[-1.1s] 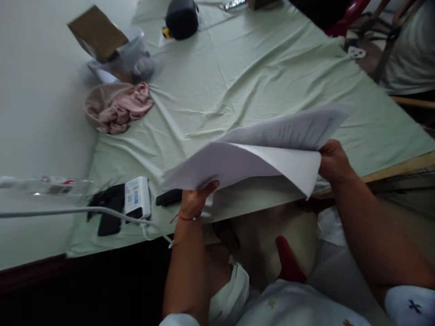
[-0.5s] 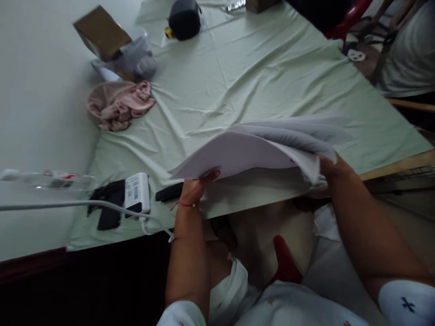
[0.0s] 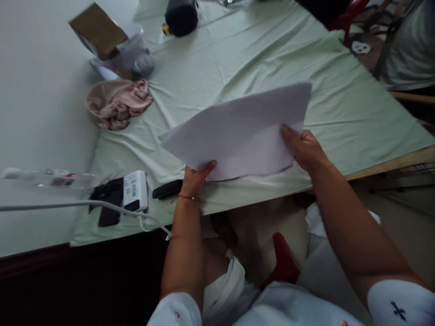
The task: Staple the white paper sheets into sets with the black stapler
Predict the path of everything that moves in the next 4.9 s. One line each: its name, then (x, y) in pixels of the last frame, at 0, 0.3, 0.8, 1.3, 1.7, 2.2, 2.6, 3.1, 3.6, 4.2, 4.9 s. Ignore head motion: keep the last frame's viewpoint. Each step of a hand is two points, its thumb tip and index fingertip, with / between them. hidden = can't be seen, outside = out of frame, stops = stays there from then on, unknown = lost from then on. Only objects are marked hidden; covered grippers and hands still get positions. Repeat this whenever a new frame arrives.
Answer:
stack of white paper sheets: (241, 136) (239, 144) (239, 143) (238, 138) (241, 127) (237, 128) (236, 133) (242, 129) (229, 143) (226, 142) (235, 141)
left hand: (217, 161)/(207, 151) (212, 161)/(207, 157) (196, 180)/(187, 170) (208, 176)/(197, 167) (203, 171)/(201, 174) (196, 168)/(193, 176) (190, 168)/(198, 178) (150, 180)/(162, 184) (165, 179)/(173, 175) (173, 181)/(175, 174) (170, 180)/(171, 173)
right hand: (280, 128)/(276, 137) (269, 136)/(271, 142) (270, 157)/(271, 146) (260, 147)/(267, 151) (262, 136)/(268, 137) (259, 148)/(263, 147) (262, 147)/(268, 146) (263, 146)/(269, 148) (252, 154)/(256, 158) (245, 154)/(250, 155) (260, 146)/(261, 146)

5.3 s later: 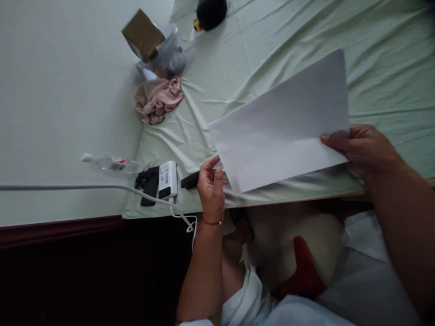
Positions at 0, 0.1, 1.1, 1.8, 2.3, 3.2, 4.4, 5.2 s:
stack of white paper sheets: (282, 127) (293, 124) (277, 125) (280, 116) (279, 128) (269, 134) (271, 132) (299, 140)
left hand: (218, 166)/(216, 159) (230, 165)/(223, 159) (229, 163)/(226, 171) (226, 163)/(226, 175) (218, 159)/(228, 161) (228, 167)/(215, 158) (238, 160)/(229, 155) (241, 166)/(233, 159)
right hand: (315, 138)/(326, 140) (323, 137)/(336, 139) (312, 133)/(317, 132) (311, 129)/(318, 126) (314, 137)/(320, 135) (308, 138)/(321, 125) unknown

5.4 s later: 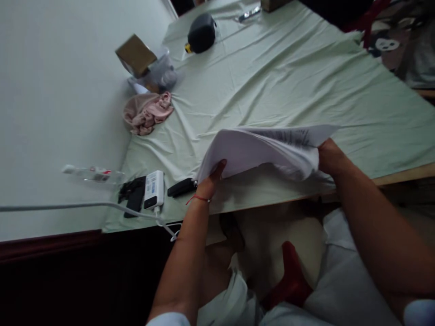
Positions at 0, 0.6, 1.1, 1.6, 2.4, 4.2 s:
stack of white paper sheets: (262, 149) (268, 138) (266, 136) (260, 137) (260, 137) (261, 141)
left hand: (227, 160)/(220, 157) (213, 299)/(219, 304) (211, 305)/(203, 288) (190, 324)/(195, 308) (230, 207)/(239, 208) (219, 178)/(218, 192)
right hand: (286, 155)/(293, 150) (291, 148)/(297, 140) (290, 146)/(298, 144) (282, 148)/(290, 146) (283, 146)/(290, 144) (292, 146)/(302, 144)

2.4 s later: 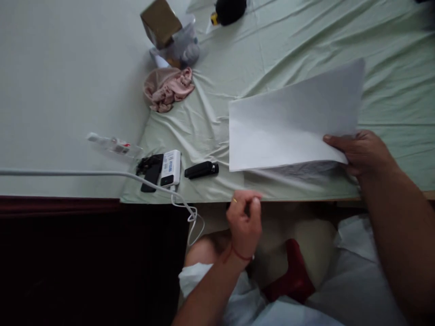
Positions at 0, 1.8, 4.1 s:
stack of white paper sheets: (294, 125) (297, 129) (275, 119)
left hand: (253, 196)/(263, 199) (244, 164)/(238, 179) (237, 152)/(225, 136)
right hand: (320, 138)/(330, 137) (333, 139)/(344, 138) (317, 135)/(324, 130)

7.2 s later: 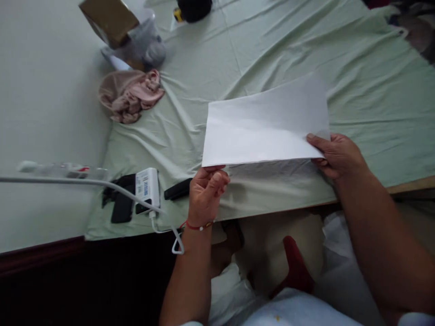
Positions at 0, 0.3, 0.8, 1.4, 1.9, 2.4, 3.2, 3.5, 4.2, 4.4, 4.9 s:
stack of white paper sheets: (266, 127) (261, 128) (258, 134) (265, 124) (266, 128) (272, 123) (256, 140) (249, 140) (254, 124) (255, 129) (265, 119)
left hand: (217, 172)/(221, 171) (218, 168)/(217, 170) (213, 164)/(208, 171) (211, 167)/(197, 168) (212, 162)/(204, 171) (217, 167)/(205, 162) (226, 171)/(220, 176) (223, 171)/(217, 175) (213, 170)/(208, 172) (218, 176)/(217, 183) (186, 172)/(183, 175)
right hand: (295, 132)/(313, 143) (290, 137)/(310, 145) (287, 145)/(301, 151) (292, 141)/(311, 148) (297, 142)/(304, 143) (301, 137)/(311, 138) (298, 145)/(311, 160) (298, 152)/(301, 157) (290, 156)/(303, 161) (289, 154)/(301, 161) (287, 144)/(303, 153)

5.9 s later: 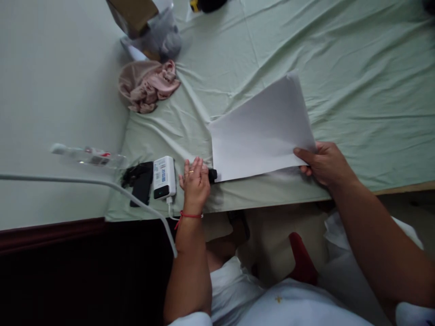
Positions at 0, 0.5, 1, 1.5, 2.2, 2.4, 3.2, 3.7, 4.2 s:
stack of white paper sheets: (264, 134) (262, 133) (290, 123) (288, 137) (290, 134) (293, 130) (294, 127) stops
left hand: (206, 166)/(206, 158) (205, 169)/(203, 158) (206, 163)/(204, 156) (247, 165)/(247, 168) (246, 161)/(241, 164) (251, 163)/(244, 168) (243, 158)/(236, 171) (242, 155)/(237, 173) (242, 159)/(235, 177)
right hand: (288, 148)/(300, 157) (289, 148)/(298, 156) (319, 145)/(336, 153) (326, 149)/(330, 155) (331, 144)/(334, 145) (330, 141)/(335, 143) (330, 140)/(340, 139) stops

